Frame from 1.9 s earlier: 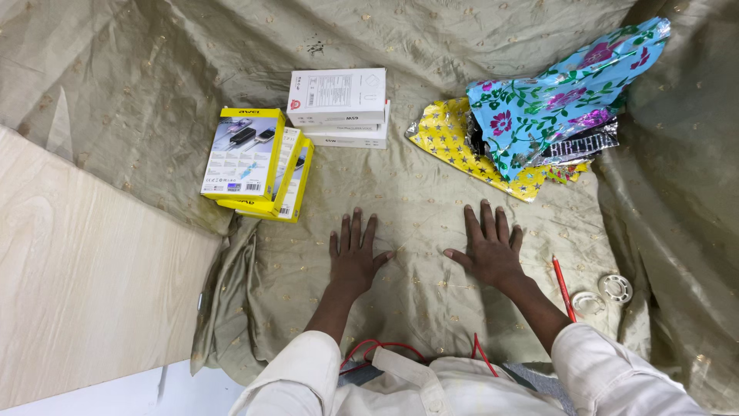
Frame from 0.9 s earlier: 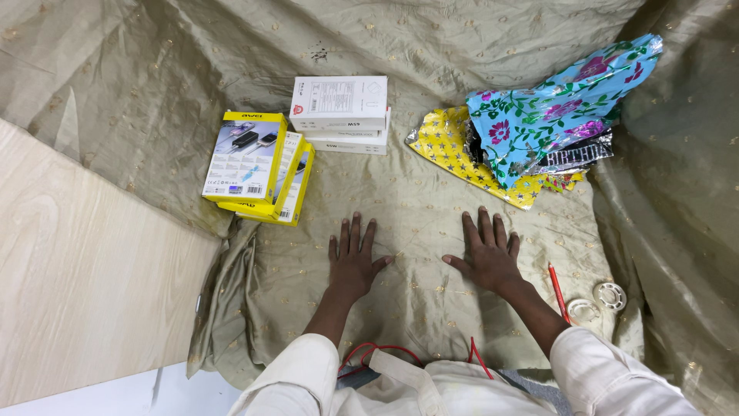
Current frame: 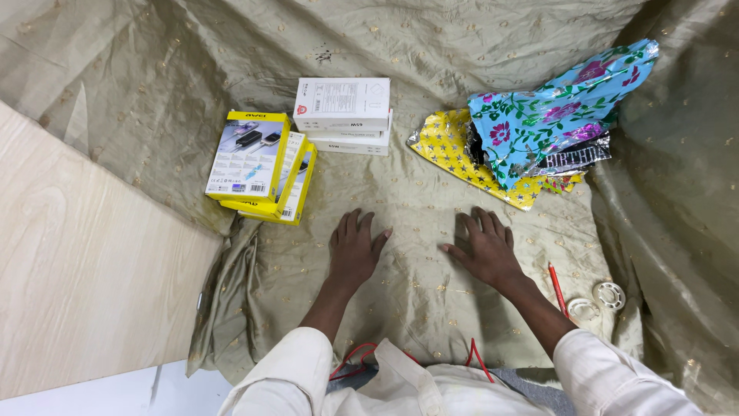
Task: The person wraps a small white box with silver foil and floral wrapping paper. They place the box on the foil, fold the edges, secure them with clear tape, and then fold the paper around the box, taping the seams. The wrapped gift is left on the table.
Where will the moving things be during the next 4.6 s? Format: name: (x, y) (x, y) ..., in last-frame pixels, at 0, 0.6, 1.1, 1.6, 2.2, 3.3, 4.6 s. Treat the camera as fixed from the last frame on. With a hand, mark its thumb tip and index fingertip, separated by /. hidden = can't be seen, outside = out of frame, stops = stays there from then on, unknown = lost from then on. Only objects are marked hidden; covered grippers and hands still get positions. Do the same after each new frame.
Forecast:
blue floral wrapping sheet with silver back: (552, 112) (552, 112) (552, 112) (547, 104) (561, 83) (537, 173) (427, 258)
black birthday wrapping sheet: (563, 155) (563, 155) (563, 155) (563, 155) (546, 143) (428, 151) (449, 147)
purple and silver wrapping sheet: hidden hidden hidden hidden hidden (440, 129) (415, 119)
left hand: (388, 233)/(370, 214) (379, 234)/(370, 220) (388, 240)/(379, 223) (420, 256)/(410, 228) (414, 248)/(408, 226) (429, 195)/(442, 205) (366, 229)/(368, 238)
right hand: (444, 250)/(463, 214) (430, 267)/(432, 224) (443, 233)/(451, 207) (447, 172)/(471, 151) (473, 144)/(507, 117) (470, 226)/(498, 191) (494, 161)/(494, 164)

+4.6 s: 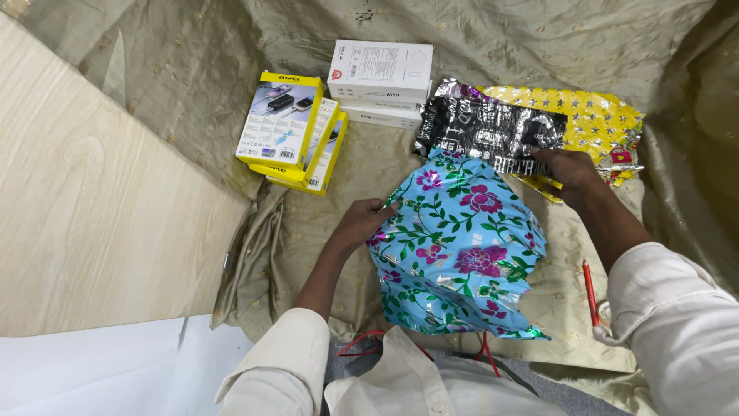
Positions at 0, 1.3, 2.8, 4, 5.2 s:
blue floral wrapping sheet with silver back: (456, 243) (437, 230) (435, 240) (452, 261) (456, 256)
black birthday wrapping sheet: (494, 131) (625, 130) stops
purple and silver wrapping sheet: (464, 95) (622, 89) stops
yellow star wrapping sheet: (572, 129) (554, 150) (543, 157) stops
left hand: (396, 206)/(397, 216) (373, 207)/(375, 216) (371, 163)/(439, 172) (400, 235)/(402, 236) (425, 253)/(405, 217)
right hand: (539, 151)/(538, 155) (536, 187)/(552, 166) (427, 208)/(439, 168) (438, 262)/(449, 217) (502, 278)/(523, 251)

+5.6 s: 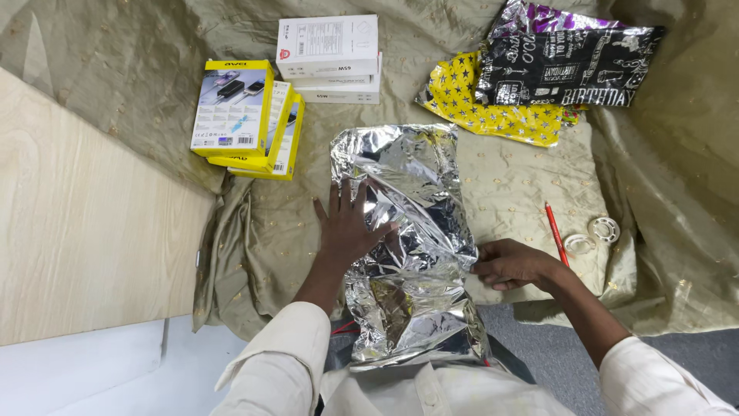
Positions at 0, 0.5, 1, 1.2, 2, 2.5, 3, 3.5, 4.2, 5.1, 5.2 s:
blue floral wrapping sheet with silver back: (404, 240) (407, 237) (409, 231) (409, 223) (414, 207) (430, 214) (425, 223) (423, 229) (418, 239) (422, 225) (422, 225)
left hand: (393, 226)/(361, 183) (405, 261)/(386, 205) (396, 300)/(402, 241) (375, 284)/(402, 249) (372, 285)/(400, 250) (381, 306)/(377, 253) (392, 251)/(386, 206) (405, 241)/(388, 194) (396, 228)/(375, 193) (362, 139)/(349, 133) (367, 114)/(354, 113)
right hand: (473, 275)/(478, 273) (428, 264)/(428, 214) (435, 291)/(438, 233) (443, 308)/(440, 234) (459, 297)/(443, 243) (467, 284)/(476, 244) (433, 251)/(445, 207) (436, 225)/(452, 190) (416, 230)/(433, 186) (421, 216)/(437, 173) (422, 213)/(437, 174)

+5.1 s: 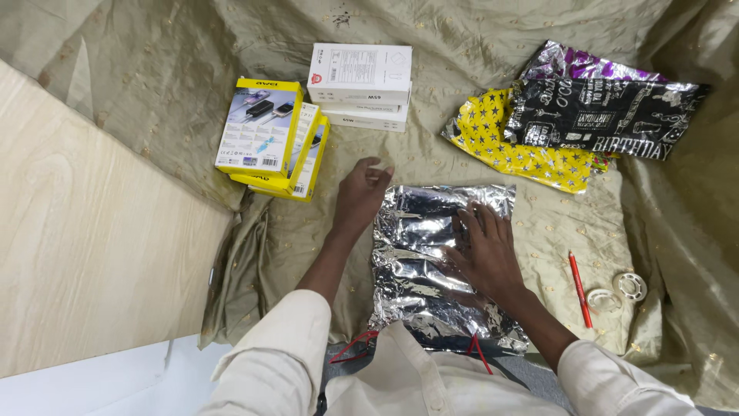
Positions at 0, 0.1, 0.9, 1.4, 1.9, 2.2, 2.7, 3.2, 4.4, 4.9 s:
small white box with red seal logo: (360, 72) (360, 72) (366, 62) (368, 56) (399, 71) (447, 181) (459, 224) (456, 232) (450, 228) (452, 223)
left hand: (392, 171)/(379, 163) (399, 147)/(384, 143) (370, 65)/(369, 87) (361, 67)/(365, 94) (394, 100)/(388, 107) (441, 209)/(435, 206) (417, 242)/(403, 259) (417, 247)/(401, 242) (417, 224)/(386, 199) (426, 236)/(396, 216)
right hand: (445, 252)/(464, 209) (446, 249)/(463, 210) (448, 250)/(465, 209) (447, 247)/(464, 206) (448, 250)/(464, 208) (488, 238)/(504, 217) (504, 237)/(511, 234) (494, 240)/(502, 237) (486, 237)/(491, 237) (486, 244)/(499, 235)

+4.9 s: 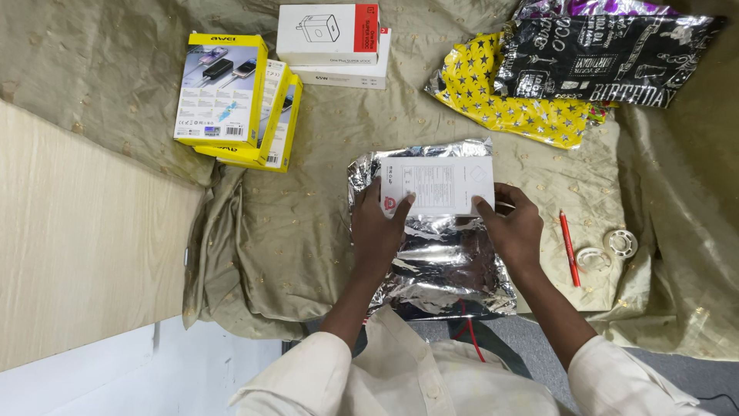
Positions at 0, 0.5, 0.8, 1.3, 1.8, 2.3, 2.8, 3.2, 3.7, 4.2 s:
blue floral wrapping sheet with silver back: (431, 230) (431, 230) (431, 230) (434, 235) (434, 226) (444, 236) (447, 249) (420, 234) stops
small white box with red seal logo: (436, 187) (427, 216) (432, 213) (432, 213) (432, 213) (432, 213) (442, 216) (425, 186) stops
left hand: (413, 196)/(379, 175) (395, 225)/(373, 218) (373, 193)/(349, 187) (376, 170)/(367, 166) (373, 133)/(366, 128) (377, 158)/(381, 148) (410, 234)/(387, 175) (382, 186)/(380, 134) (407, 192)/(411, 142) (409, 190)/(407, 149)
right hand: (478, 200)/(491, 189) (474, 213)/(487, 213) (487, 188)/(504, 173) (472, 171)/(478, 149) (478, 141)/(486, 133) (502, 155)/(496, 143) (474, 224)/(487, 162) (454, 196)/(473, 146) (438, 208)/(461, 156) (453, 194)/(465, 155)

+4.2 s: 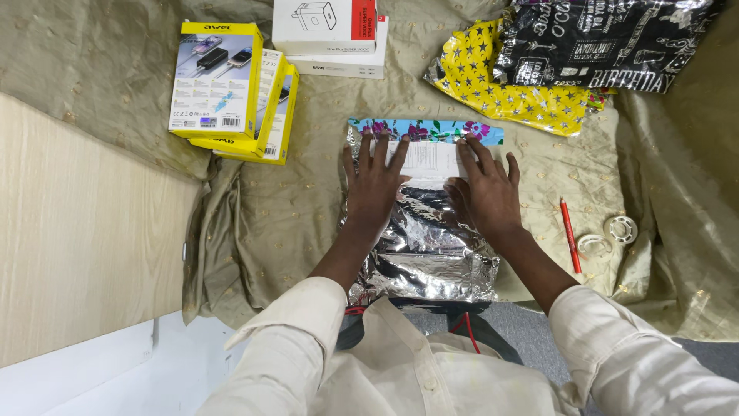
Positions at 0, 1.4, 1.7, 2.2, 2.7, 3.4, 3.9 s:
clear tape roll: (593, 247) (593, 247) (593, 247) (593, 247) (593, 247) (593, 247) (609, 254)
red pen-shaped cutter: (570, 236) (570, 236) (570, 236) (570, 236) (570, 236) (570, 236) (594, 240)
left hand: (407, 180)/(404, 139) (408, 180)/(417, 135) (403, 183)/(423, 138) (394, 187)/(428, 139) (405, 180)/(402, 135) (399, 185)/(401, 136) (404, 181)/(403, 136)
right hand: (451, 183)/(462, 143) (452, 184)/(456, 137) (451, 183)/(454, 139) (452, 184)/(453, 140) (460, 186)/(468, 139) (603, 252)/(617, 244) (597, 255)/(605, 248)

